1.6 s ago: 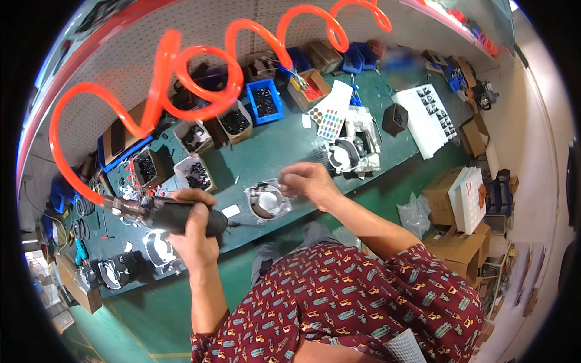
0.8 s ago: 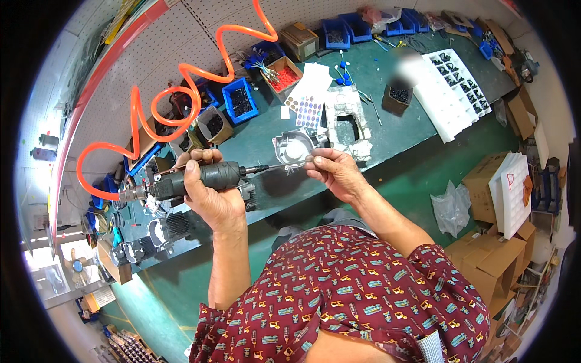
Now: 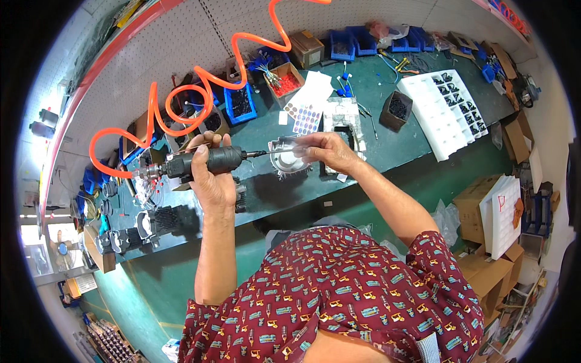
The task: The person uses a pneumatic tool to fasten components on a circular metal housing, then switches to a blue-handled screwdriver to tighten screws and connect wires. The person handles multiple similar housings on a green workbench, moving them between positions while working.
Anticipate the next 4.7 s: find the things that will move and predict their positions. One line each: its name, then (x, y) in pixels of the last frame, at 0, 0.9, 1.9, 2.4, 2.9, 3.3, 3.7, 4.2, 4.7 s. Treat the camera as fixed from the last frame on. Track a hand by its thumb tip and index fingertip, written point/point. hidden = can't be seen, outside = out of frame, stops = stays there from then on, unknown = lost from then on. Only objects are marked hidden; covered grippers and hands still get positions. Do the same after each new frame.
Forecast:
black pneumatic screwdriver with orange hose: (204, 162) (235, 164) (301, 134) (299, 132) (258, 100) (348, 121) (380, 124) stops
white taped fixture block: (343, 125) (343, 125) (343, 125) (343, 125) (343, 125) (343, 125) (343, 125) (335, 134) (331, 149)
left hand: (204, 148)/(201, 140) (250, 152)/(242, 143) (322, 140)/(317, 133) (321, 142)/(317, 130) (284, 100)/(280, 86) (338, 143)/(334, 130) (274, 208)/(273, 198) (264, 224)/(261, 218) (257, 241)/(252, 236)
right hand: (305, 150)/(296, 142) (308, 127)/(302, 121) (304, 136)/(293, 124) (300, 138)/(293, 129) (318, 140)/(315, 129) (347, 145)/(346, 151) (380, 138)/(388, 143) (339, 132)/(347, 127) (346, 106)/(355, 91)

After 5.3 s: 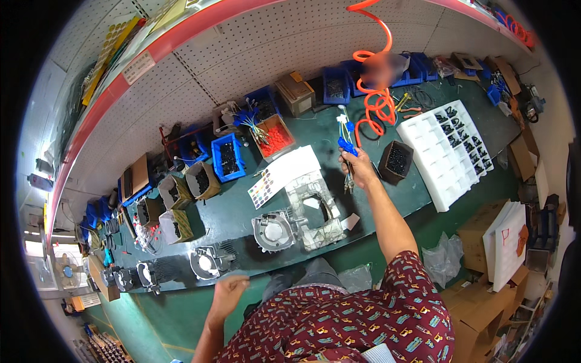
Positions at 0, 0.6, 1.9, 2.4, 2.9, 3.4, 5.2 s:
round finned metal housing: (274, 231) hidden (293, 221) (284, 220) stops
bunch of blue-capped sensor wires: (347, 150) (310, 226) (304, 198) (289, 197) stops
blue-capped sensor wire: hidden hidden (251, 255) (267, 254) (260, 268) (273, 272) (246, 263)
left hand: (247, 284)/(248, 279) (280, 239)/(286, 229) (247, 267)/(250, 262) (264, 263)/(266, 262) (269, 245)/(271, 247) (266, 238)/(269, 240) (270, 240)/(267, 246)
right hand: (342, 153)/(341, 150) (304, 231)/(298, 231) (300, 209)/(305, 203) (288, 208)/(290, 201) (289, 207)/(287, 199) stops

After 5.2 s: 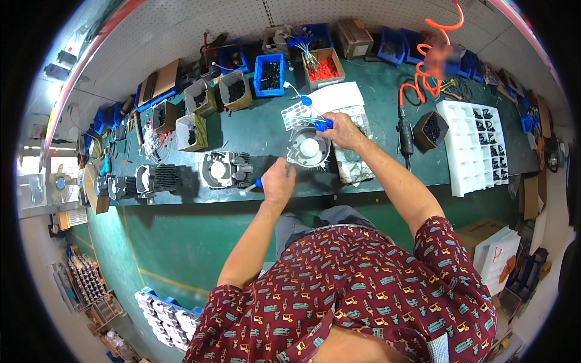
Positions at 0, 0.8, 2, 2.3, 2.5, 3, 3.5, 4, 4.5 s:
bunch of blue-capped sensor wires: (322, 124) (321, 122) (322, 122) (323, 123) (321, 122) (323, 123) (323, 124) (330, 113) (293, 101)
blue-capped sensor wire: (259, 183) (289, 201) (282, 208) (287, 201) (285, 200) (289, 201) (288, 202) stops
left hand: (291, 165)/(286, 170) (292, 166)/(293, 168) (295, 165)/(292, 169) (290, 163)/(293, 166) (292, 165)/(291, 168) (291, 165)/(291, 168) (294, 166)/(295, 169) (297, 168)/(295, 168) (268, 208)/(263, 201)
right hand: (320, 134)/(321, 126) (318, 133)/(322, 127) (318, 134)/(321, 126) (318, 134)/(321, 126) (318, 134)/(320, 127) (319, 134)/(321, 127) (319, 134)/(322, 127) (322, 125)/(323, 117) (301, 99)/(294, 96)

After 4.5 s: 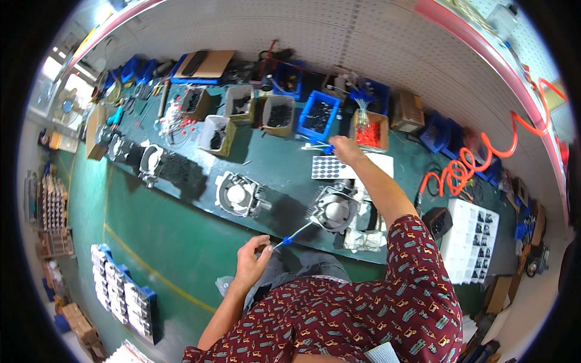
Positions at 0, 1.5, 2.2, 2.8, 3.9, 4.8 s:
round finned metal housing: (240, 195) (240, 195) (244, 190) (244, 190) (245, 190) (254, 191)
bunch of blue-capped sensor wires: (328, 149) (285, 200) (276, 171) (272, 170) (270, 171) (279, 170)
blue-capped sensor wire: hidden (219, 181) (227, 185) (210, 204) (213, 209) (205, 189)
left hand: (271, 247)/(268, 238) (219, 182)/(219, 181) (225, 191)/(228, 189) (230, 190)/(227, 194) (229, 193)/(228, 197) (239, 194)/(236, 192)
right hand: (337, 150)/(331, 144) (272, 200)/(288, 191) (268, 174)/(278, 171) (264, 173)/(272, 171) (263, 174)/(271, 171) (269, 172)/(280, 169)

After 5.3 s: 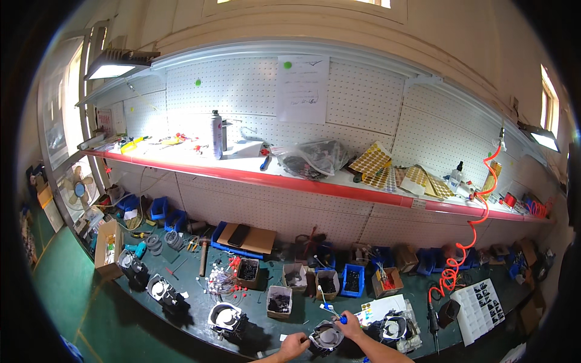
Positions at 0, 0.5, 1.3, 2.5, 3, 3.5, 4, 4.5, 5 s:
bunch of blue-capped sensor wires: (341, 319) (341, 318) (338, 317) (338, 317) (353, 304) (312, 327) (287, 332) (262, 330) (273, 307)
blue-capped sensor wire: (271, 351) (284, 347) (304, 340) (294, 352) (303, 342) (298, 343) (292, 343) (285, 343) (285, 343)
blue-capped sensor wire: hidden hidden hidden hidden hidden hidden (264, 350) (234, 300) (217, 310)
left hand: (311, 342)/(305, 342) (310, 341)/(305, 344) (309, 341)/(304, 342) (309, 339)/(306, 343) (307, 343)/(303, 343) (294, 342)/(297, 327) (254, 353)/(254, 348) (226, 307)/(227, 304) (213, 316)/(212, 316)
right hand: (334, 323)/(341, 318) (333, 323)/(340, 318) (331, 321)/(338, 317) (332, 321)/(338, 317) (342, 310)/(350, 309) (302, 335)/(302, 336) (274, 336)/(276, 338) (245, 330)/(255, 332) (259, 306)/(268, 310)

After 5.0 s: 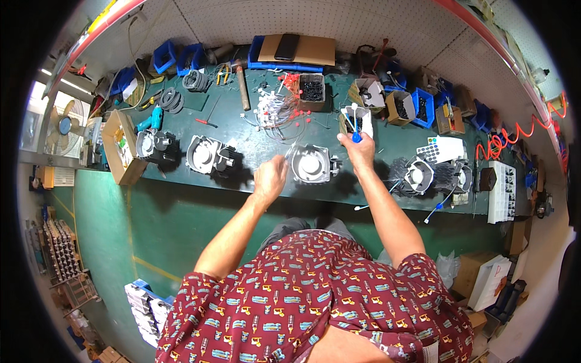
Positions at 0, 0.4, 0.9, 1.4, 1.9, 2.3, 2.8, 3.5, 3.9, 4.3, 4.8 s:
bunch of blue-capped sensor wires: (356, 136) (338, 155) (327, 140) stops
blue-capped sensor wire: (289, 152) (275, 171) (276, 181) (268, 198) (270, 202) (251, 191) (266, 195) (275, 201) (252, 198) (249, 183) (250, 182)
left hand: (286, 162)/(282, 163) (270, 178)/(269, 174) (277, 179)/(276, 184) (284, 171)/(286, 180) (285, 173)/(288, 182) (287, 177)/(281, 176) (287, 173)/(289, 180) stops
right hand: (339, 136)/(349, 141) (321, 155)/(337, 154) (313, 150)/(324, 140) stops

